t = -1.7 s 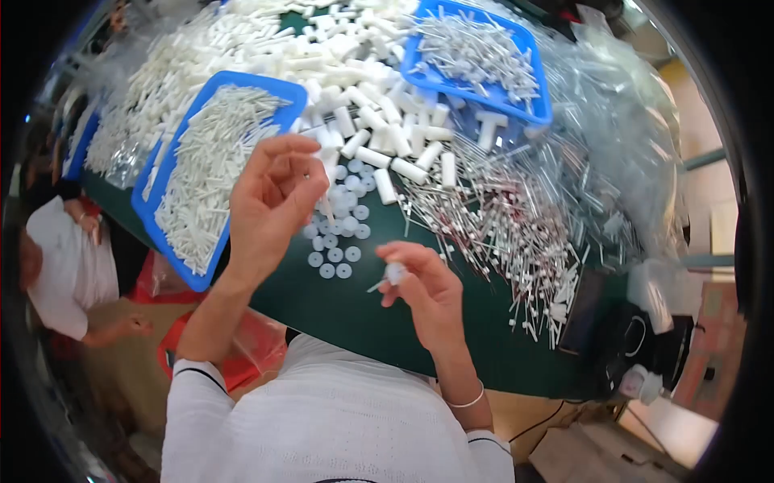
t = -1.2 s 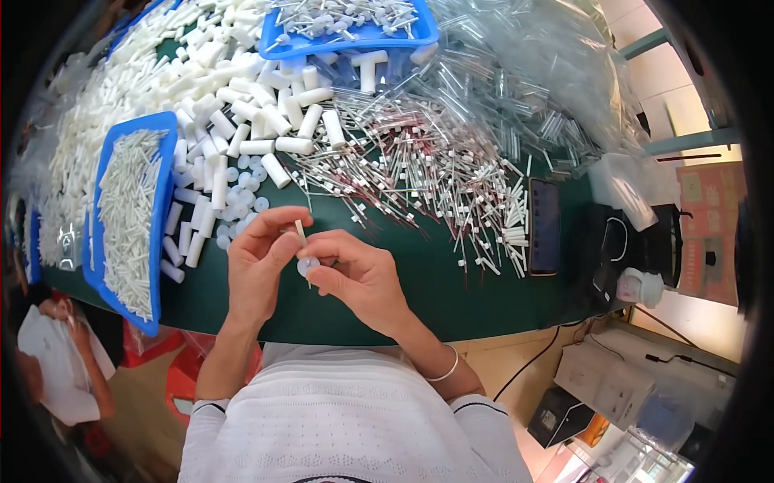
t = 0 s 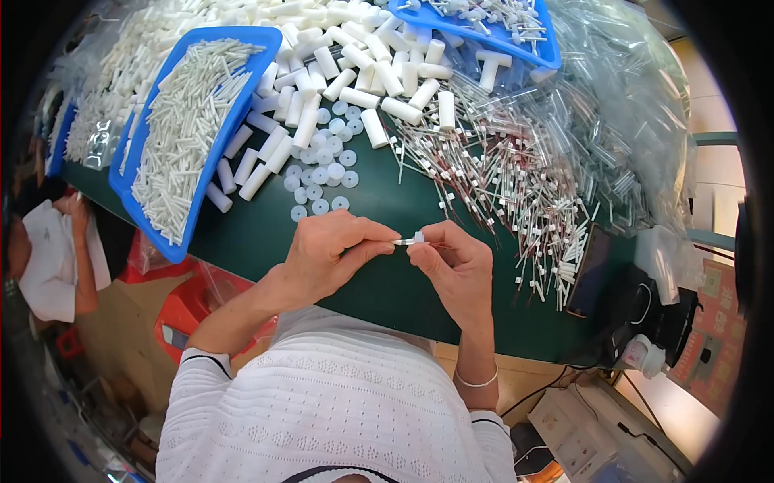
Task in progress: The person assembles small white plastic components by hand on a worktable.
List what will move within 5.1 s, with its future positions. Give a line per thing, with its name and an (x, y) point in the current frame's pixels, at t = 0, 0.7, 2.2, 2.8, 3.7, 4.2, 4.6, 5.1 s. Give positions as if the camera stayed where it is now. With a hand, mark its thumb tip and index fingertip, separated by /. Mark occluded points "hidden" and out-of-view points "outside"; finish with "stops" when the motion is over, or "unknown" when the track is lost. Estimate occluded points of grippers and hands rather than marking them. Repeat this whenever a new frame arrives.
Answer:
translucent round cap: (420, 238) (391, 227) hidden hidden hidden hidden hidden hidden
wired pin with white collar: (411, 242) (383, 228) hidden hidden hidden hidden hidden hidden
thin white sleeve: (398, 243) (375, 230) hidden hidden hidden hidden hidden hidden
wired pin with white collar: hidden hidden (412, 223) (403, 241) (394, 239) (403, 230) (412, 222) (424, 210)
translucent round cap: hidden hidden hidden (369, 207) (384, 234) (381, 257) (399, 239) (436, 208)
left hand: (384, 246)/(391, 234) (374, 227)/(379, 226) (344, 130)/(344, 116) (353, 202)/(371, 189) (376, 243)/(386, 222) (371, 270)/(385, 243) (239, 77)/(239, 72) (362, 219)/(370, 205)
right hand: (413, 244)/(419, 240) (406, 245)/(410, 222) (407, 233)/(403, 231) (404, 249)/(409, 253) (390, 249)/(394, 242) (386, 262)/(368, 248) (400, 242)/(385, 226) (450, 216)/(433, 187)

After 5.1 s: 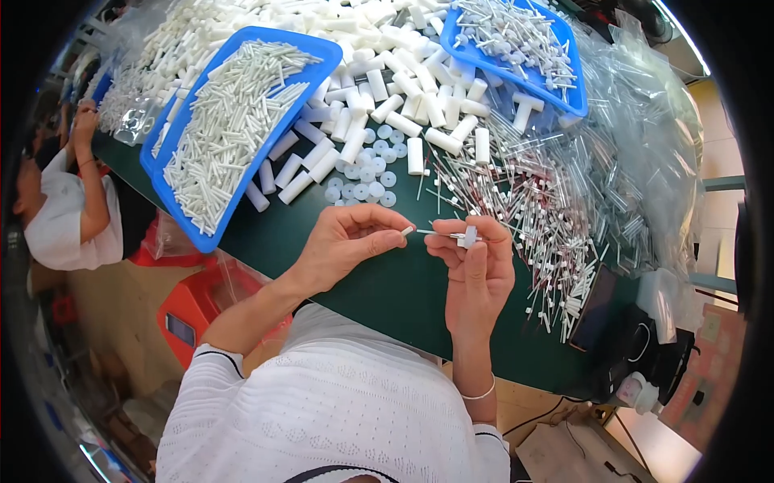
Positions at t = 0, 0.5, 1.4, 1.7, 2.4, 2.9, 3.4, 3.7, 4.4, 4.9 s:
wired pin with white collar: (460, 238) (450, 254) (421, 270) (404, 259) hidden hidden hidden hidden hidden hidden
translucent round cap: (470, 237) (460, 253) (423, 258) (413, 259) hidden hidden hidden hidden hidden hidden
thin white sleeve: (408, 229) (415, 244) (413, 268) (398, 259) hidden hidden hidden hidden hidden hidden
wired pin with white collar: hidden hidden hidden hidden (461, 246) (437, 254) (456, 259) (442, 258) (431, 267) (431, 268)
translucent round cap: hidden hidden hidden hidden hidden hidden (407, 153) (422, 252) (415, 244) (424, 264)
left hand: (401, 239)/(408, 227) (405, 248)/(411, 238) (404, 274)/(412, 262) (398, 257)/(398, 253) (433, 251)/(441, 244) (406, 234)/(411, 229) (397, 165)/(396, 157) (411, 251)/(425, 243) (403, 247)/(421, 231) (412, 274)/(423, 252)
right hand: (483, 245)/(469, 218) (466, 261)/(459, 237) (425, 265)/(420, 276) (437, 270)/(442, 251) (467, 251)/(467, 245) (443, 258)/(450, 254) (451, 262)/(435, 261) (441, 262)/(421, 266) (428, 275)/(428, 277) (424, 270)/(423, 266)

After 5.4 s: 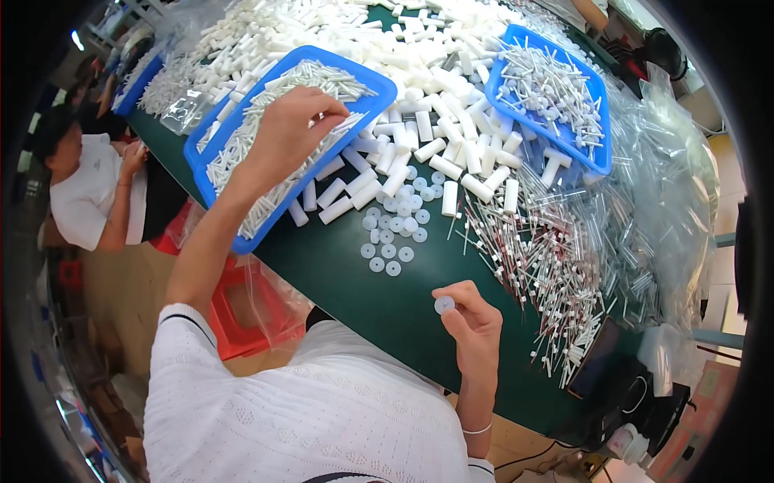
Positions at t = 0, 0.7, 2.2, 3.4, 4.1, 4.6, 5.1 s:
white foam cylinder: (450, 198) (450, 198) (450, 198) (441, 247) (461, 253) stops
wired pin with white collar: (463, 293) (484, 280) (476, 248) hidden hidden hidden hidden
translucent round cap: (444, 304) (495, 280) (484, 251) hidden hidden hidden hidden
thin white sleeve: hidden (435, 266) (470, 246) hidden hidden hidden hidden
wired pin with white collar: hidden hidden hidden (493, 274) (476, 277) (456, 289) (453, 293)
translucent round cap: hidden hidden hidden hidden (448, 212) (434, 257) (435, 260)
left hand: (343, 126)/(347, 120) (424, 273)/(433, 264) (475, 247)/(471, 246) (425, 240)/(440, 220) (443, 222)/(446, 209) (426, 256)/(443, 246) (427, 261)/(443, 248)
right hand: (441, 311)/(438, 292) (501, 289)/(493, 262) (469, 301)/(480, 276) (489, 277)/(495, 275) (473, 280)/(469, 281) (454, 297)/(456, 298) (453, 300)/(457, 302)

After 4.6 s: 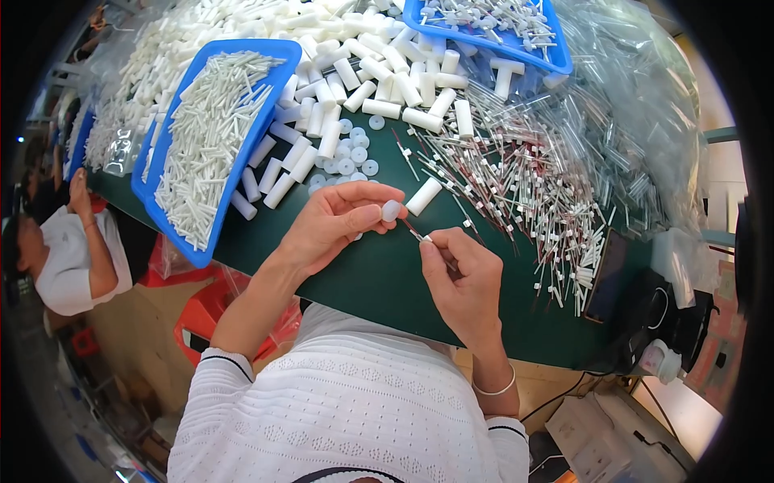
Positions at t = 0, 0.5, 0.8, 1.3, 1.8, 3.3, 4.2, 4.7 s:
wired pin with white collar: (426, 239) (424, 244) (423, 246) (423, 244) hidden (445, 224) (408, 252) hidden
translucent round cap: (391, 210) (394, 213) (394, 212) (401, 228) (404, 246) (456, 221) (415, 246) hidden
thin white sleeve: hidden hidden hidden hidden hidden (395, 221) (402, 253) hidden
left hand: (379, 212)/(399, 196) (385, 217)/(400, 197) (385, 215)/(399, 197) (389, 235)/(404, 212) (392, 259)/(406, 237) (385, 228)/(392, 219) (395, 251)/(401, 247) (403, 60)/(398, 54)
right hand: (426, 248)/(429, 249) (426, 252)/(432, 252) (424, 254)/(430, 255) (422, 252)/(428, 253) (407, 249)/(407, 252) (465, 225)/(450, 207) (421, 242)/(414, 252) (409, 164)/(415, 152)

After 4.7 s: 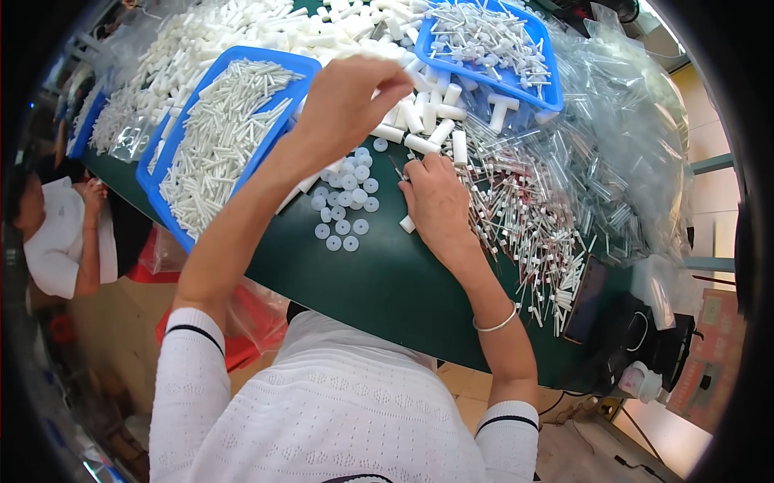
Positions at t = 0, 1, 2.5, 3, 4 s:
wired pin with white collar: hidden (405, 236) (405, 250) (419, 241) (448, 222)
translucent round cap: hidden (396, 233) (395, 247) (408, 257) (458, 218)
left hand: (409, 89)/(404, 83) (387, 231)/(401, 223) (392, 263)/(403, 236) (340, 207)/(352, 185) (389, 229)/(399, 217)
right hand: (402, 186)/(409, 175) (403, 245)/(396, 243) (400, 254)/(404, 253) (402, 272)/(397, 251) (455, 229)/(457, 206)

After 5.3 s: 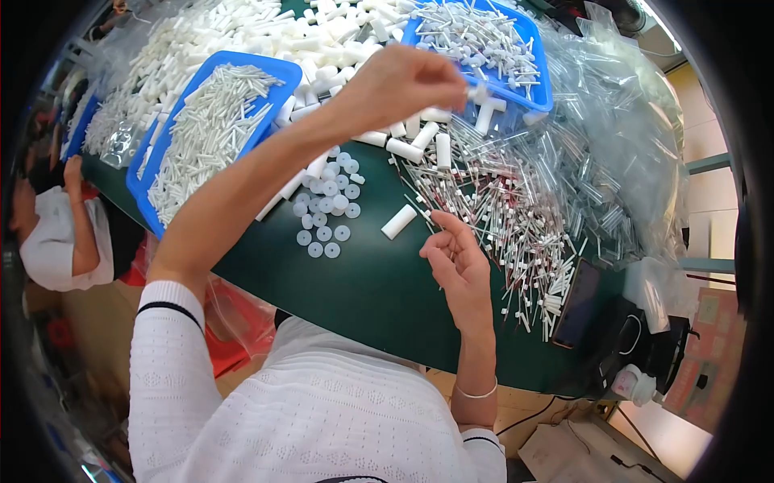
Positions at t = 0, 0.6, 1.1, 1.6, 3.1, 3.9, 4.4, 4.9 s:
wired pin with white collar: hidden (424, 276) (430, 261) (415, 255) hidden (425, 242) (405, 246) (380, 267)
translucent round cap: hidden hidden hidden (371, 210) (370, 260) (435, 239) (413, 244) (387, 263)
thin white sleeve: hidden hidden hidden hidden hidden hidden (378, 241) (376, 268)
left hand: (459, 109)/(453, 103) (413, 267)/(422, 252) (349, 171)/(349, 162) (367, 219)/(375, 202) (366, 272)/(375, 251) (303, 151)/(306, 141) (370, 246)/(376, 235) (375, 263)/(378, 263)
right hand: (430, 252)/(436, 215) (406, 279)/(427, 208) (419, 261)/(414, 255) (413, 264)/(407, 264) (374, 270)/(364, 263) (446, 242)/(434, 224) (414, 251)/(416, 230) (389, 265)/(393, 257)

